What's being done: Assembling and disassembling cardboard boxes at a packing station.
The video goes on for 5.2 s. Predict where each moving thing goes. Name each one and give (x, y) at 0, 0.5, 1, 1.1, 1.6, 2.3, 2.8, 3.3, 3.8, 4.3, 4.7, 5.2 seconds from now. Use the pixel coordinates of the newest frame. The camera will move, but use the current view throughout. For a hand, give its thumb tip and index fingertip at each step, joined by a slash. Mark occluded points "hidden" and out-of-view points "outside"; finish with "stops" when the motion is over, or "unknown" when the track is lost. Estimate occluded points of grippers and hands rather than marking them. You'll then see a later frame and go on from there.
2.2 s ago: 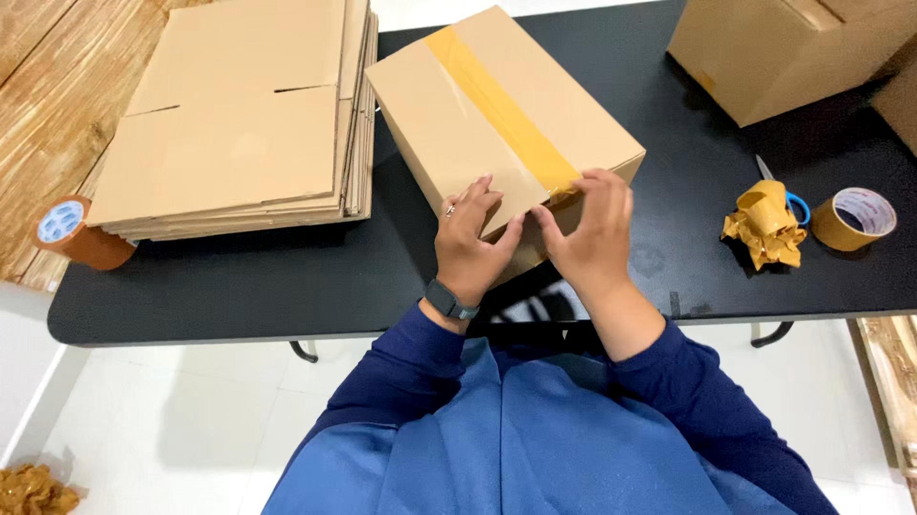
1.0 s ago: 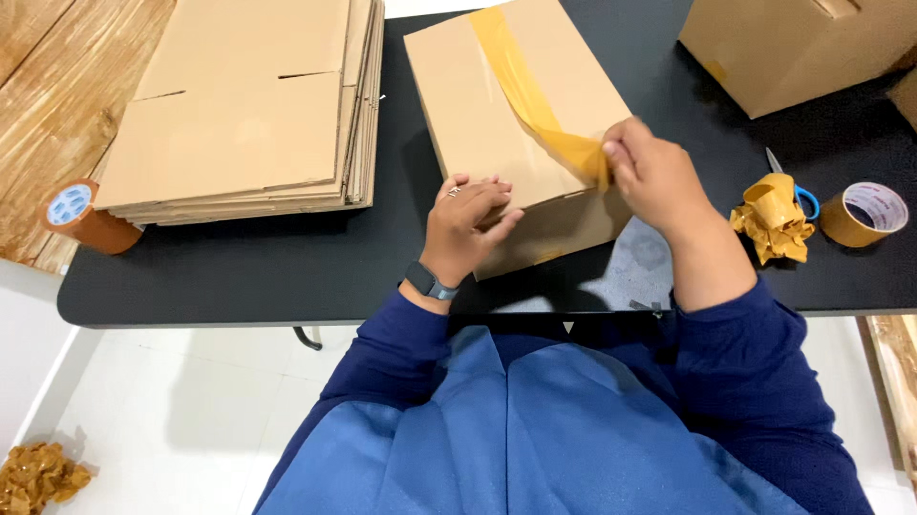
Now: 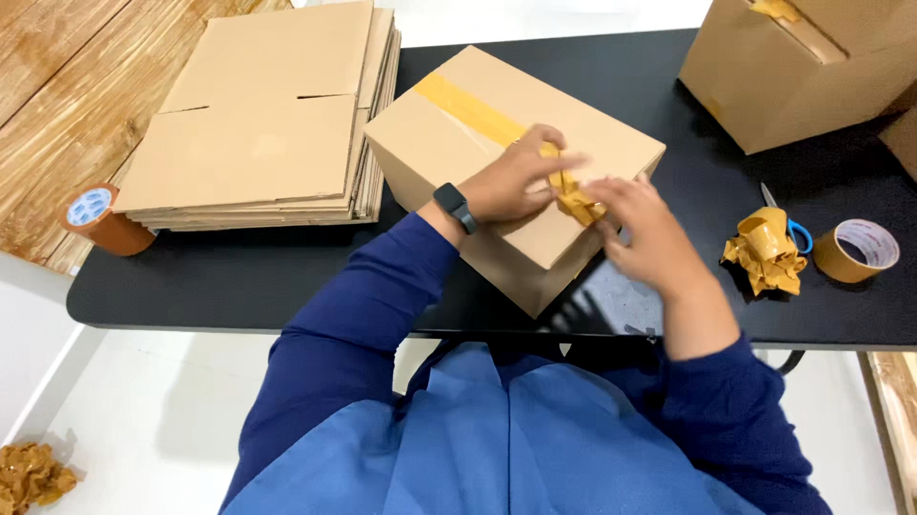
brown cardboard box: (513, 169) (504, 173) (494, 180) (496, 181) (508, 174) (543, 182) (532, 183) (537, 181) (540, 179) (541, 180) (530, 163) (530, 163)
strip of yellow-brown packing tape: (513, 137) (498, 134) (483, 142) (481, 142) (513, 125) (463, 127) (396, 121) (393, 144) (391, 131) (330, 132) (547, 191) (588, 253)
left hand: (561, 192)/(590, 159) (498, 145)/(504, 121) (556, 166)/(559, 160) (543, 150)/(543, 158) (520, 110)/(532, 85) (492, 170)/(457, 134) (370, 115)/(379, 105) (382, 155)/(392, 142) (435, 140)/(396, 125) (328, 133)/(326, 134) (553, 192)/(552, 181) (582, 272)/(595, 257)
right hand: (598, 227)/(583, 193) (601, 225)/(582, 202) (615, 219)/(587, 199) (617, 217)/(588, 201) (623, 216)/(596, 195) (665, 207)/(634, 190) (672, 208)/(638, 189) (674, 213)/(642, 190) (675, 215)/(645, 191) (676, 212)/(644, 191) (582, 219)/(577, 193) (594, 251)/(662, 195)

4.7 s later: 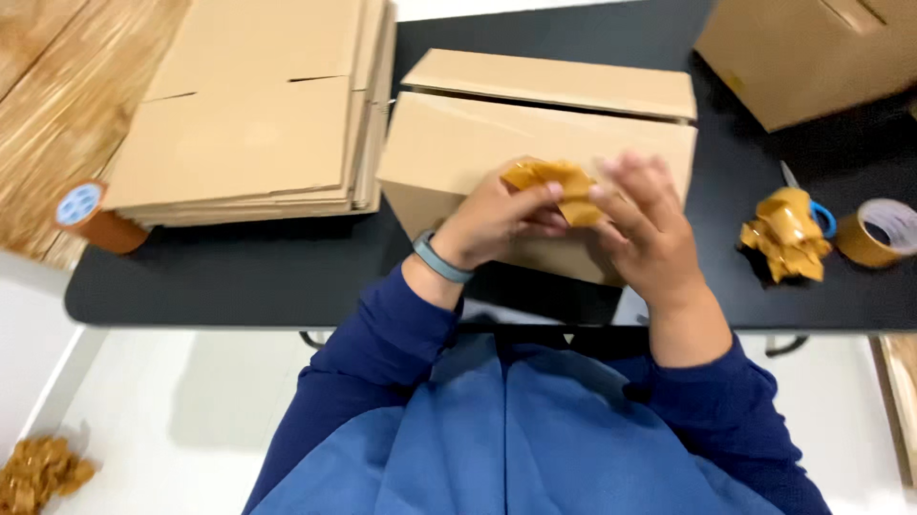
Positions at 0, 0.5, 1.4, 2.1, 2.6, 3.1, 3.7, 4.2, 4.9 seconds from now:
brown cardboard box: (537, 154) (537, 154) (537, 154) (536, 159) (525, 167) (512, 173) (533, 139) (518, 143) (512, 130)
strip of yellow-brown packing tape: (556, 189) (597, 253) (622, 229) (775, 220) (787, 213) stops
left hand: (562, 189)/(560, 175) (593, 272)/(606, 257) (616, 236)/(615, 172) (518, 207)/(502, 171) (430, 178)/(350, 130) (381, 157)/(357, 129) (434, 132)/(390, 116) (468, 199)/(420, 164) (576, 195)/(546, 113)
right hand: (592, 216)/(588, 190) (605, 250)/(678, 190) (639, 243)/(658, 230) (736, 229)/(738, 229) (772, 235)/(801, 228) (765, 215)/(776, 214) (550, 234)/(568, 211) (594, 189)/(637, 136) (605, 175)/(613, 182)

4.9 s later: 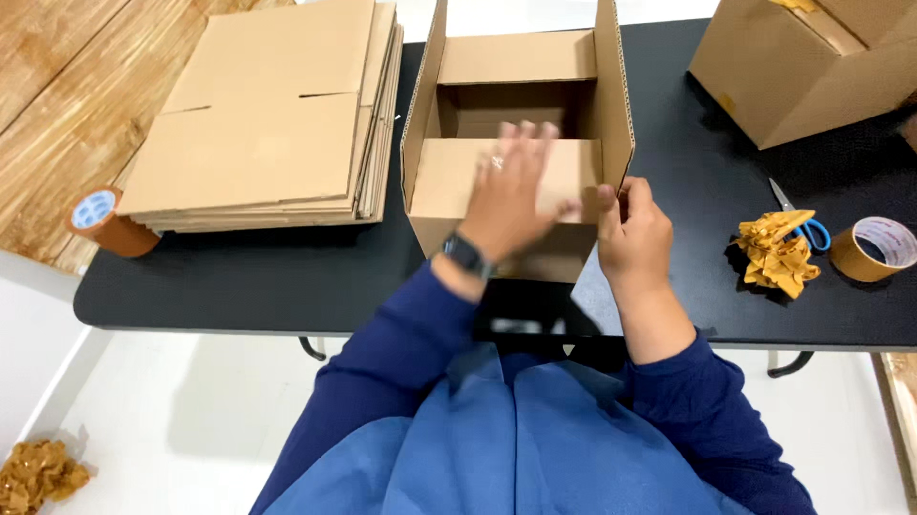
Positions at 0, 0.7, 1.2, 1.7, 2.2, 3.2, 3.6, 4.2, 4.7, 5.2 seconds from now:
brown cardboard box: (516, 143) (527, 135) (536, 127) (512, 122) (489, 146) (494, 147) (506, 155) (525, 158) (534, 145) (558, 144)
left hand: (578, 206)/(549, 127) (480, 210)/(452, 118) (551, 257)/(495, 214) (415, 201)/(333, 177) (546, 279)/(528, 203) (558, 215)/(545, 165) (331, 113)/(350, 80) (340, 194)/(309, 116) (402, 247)/(394, 206) (389, 214)/(404, 179)
right hand: (607, 187)/(614, 195) (526, 253)/(552, 225) (716, 130)/(734, 107) (641, 155)/(644, 127) (578, 215)/(557, 201) (637, 180)/(629, 152) (684, 228)/(686, 137) (669, 232)/(763, 151) (610, 280)/(647, 237) (698, 231)/(701, 188)

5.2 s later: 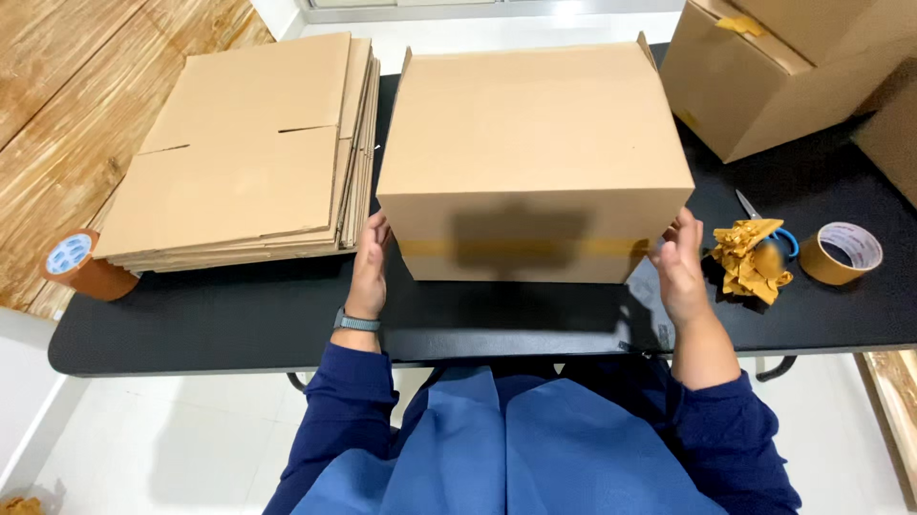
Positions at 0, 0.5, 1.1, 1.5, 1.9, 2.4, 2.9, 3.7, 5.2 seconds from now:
brown cardboard box: (533, 164) (525, 152) (528, 151) (522, 155) (516, 156) (514, 156) (498, 153) (501, 144) (482, 134)
strip of yellow-brown packing tape: (523, 249) (508, 233) (469, 218) (469, 218) (469, 218) (469, 222) (478, 228) (572, 233) (572, 205)
left hand: (372, 240)/(386, 205) (431, 192)/(404, 148) (578, 248)/(578, 194) (580, 247)/(580, 195) (578, 246)/(577, 193) (580, 244)/(578, 191) (576, 230)/(581, 171) (491, 196)/(484, 159) (492, 193)/(514, 140)
right hand: (671, 241)/(671, 200) (578, 282)/(615, 238) (549, 287)/(584, 257) (550, 285)/(581, 260) (550, 285)/(594, 250) (571, 270)/(578, 262) (611, 256)/(613, 260) (659, 250)/(662, 252) (531, 243)/(574, 197)

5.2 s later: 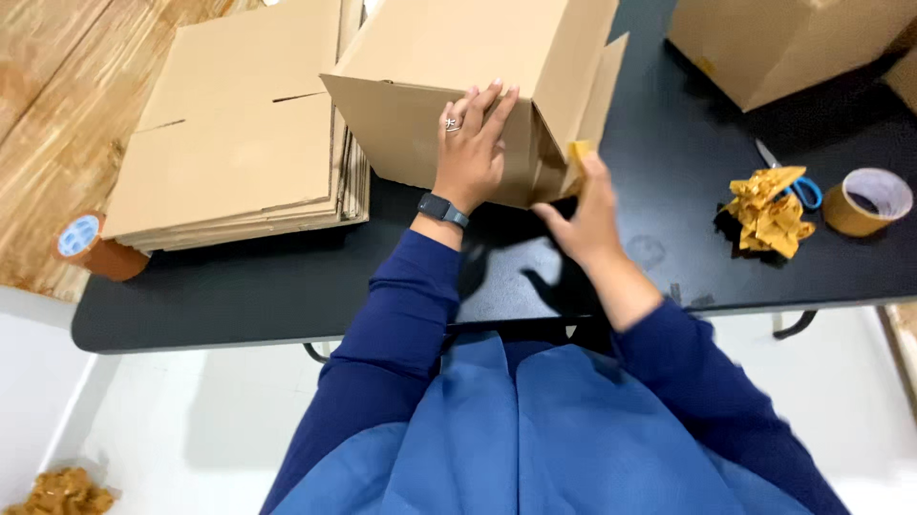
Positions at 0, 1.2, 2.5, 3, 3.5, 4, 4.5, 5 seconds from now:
brown cardboard box: (480, 89) (482, 71) (482, 71) (476, 75) (475, 77) (494, 78) (495, 77) (497, 90)
strip of yellow-brown packing tape: (577, 160) (610, 212) (754, 187) hidden hidden hidden hidden hidden
crumpled wad of used tape: (769, 213) (769, 213) (750, 202) (768, 219) stops
left hand: (493, 153)/(515, 93) (579, 224)/(585, 231) (473, 195)/(468, 175) (538, 163)/(531, 96) (548, 154)/(550, 82) (549, 129)/(536, 109) (552, 124)/(537, 102) (635, 197)/(584, 125)
right hand: (535, 204)/(580, 153) (601, 242)/(678, 181) (740, 211)/(757, 200) (701, 201)/(700, 194) (604, 149)/(591, 140) (542, 179)/(554, 146) (568, 197)/(574, 188) (567, 242)/(585, 246)

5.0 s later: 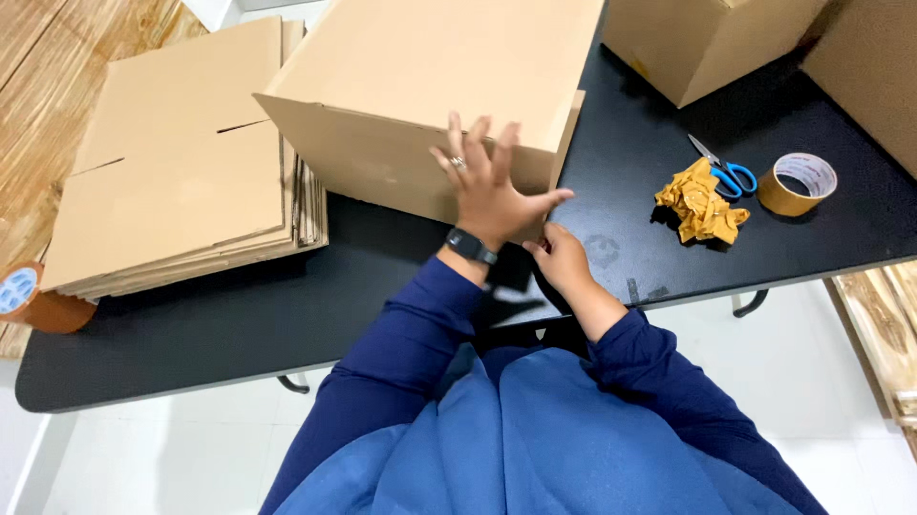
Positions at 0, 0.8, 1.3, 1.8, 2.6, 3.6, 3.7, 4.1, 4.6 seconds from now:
brown cardboard box: (437, 103) (503, 116) (495, 121) (483, 129) (458, 120) (498, 102) (510, 98) (501, 133) (501, 157)
left hand: (573, 194)/(517, 130) (378, 208)/(376, 206) (468, 246)/(451, 219) (480, 305)/(470, 265) (482, 306)/(466, 261) (392, 241)/(367, 219) (391, 218)/(308, 179) (415, 234)/(434, 195) (466, 278)/(462, 241)
right hand: (523, 243)/(541, 245) (556, 215)/(620, 175) (565, 240)/(585, 210) (583, 203)/(611, 184) (512, 181)/(567, 171) (593, 196)/(607, 167) (596, 171)/(629, 143) (636, 164)/(644, 155) (531, 238)/(538, 225)

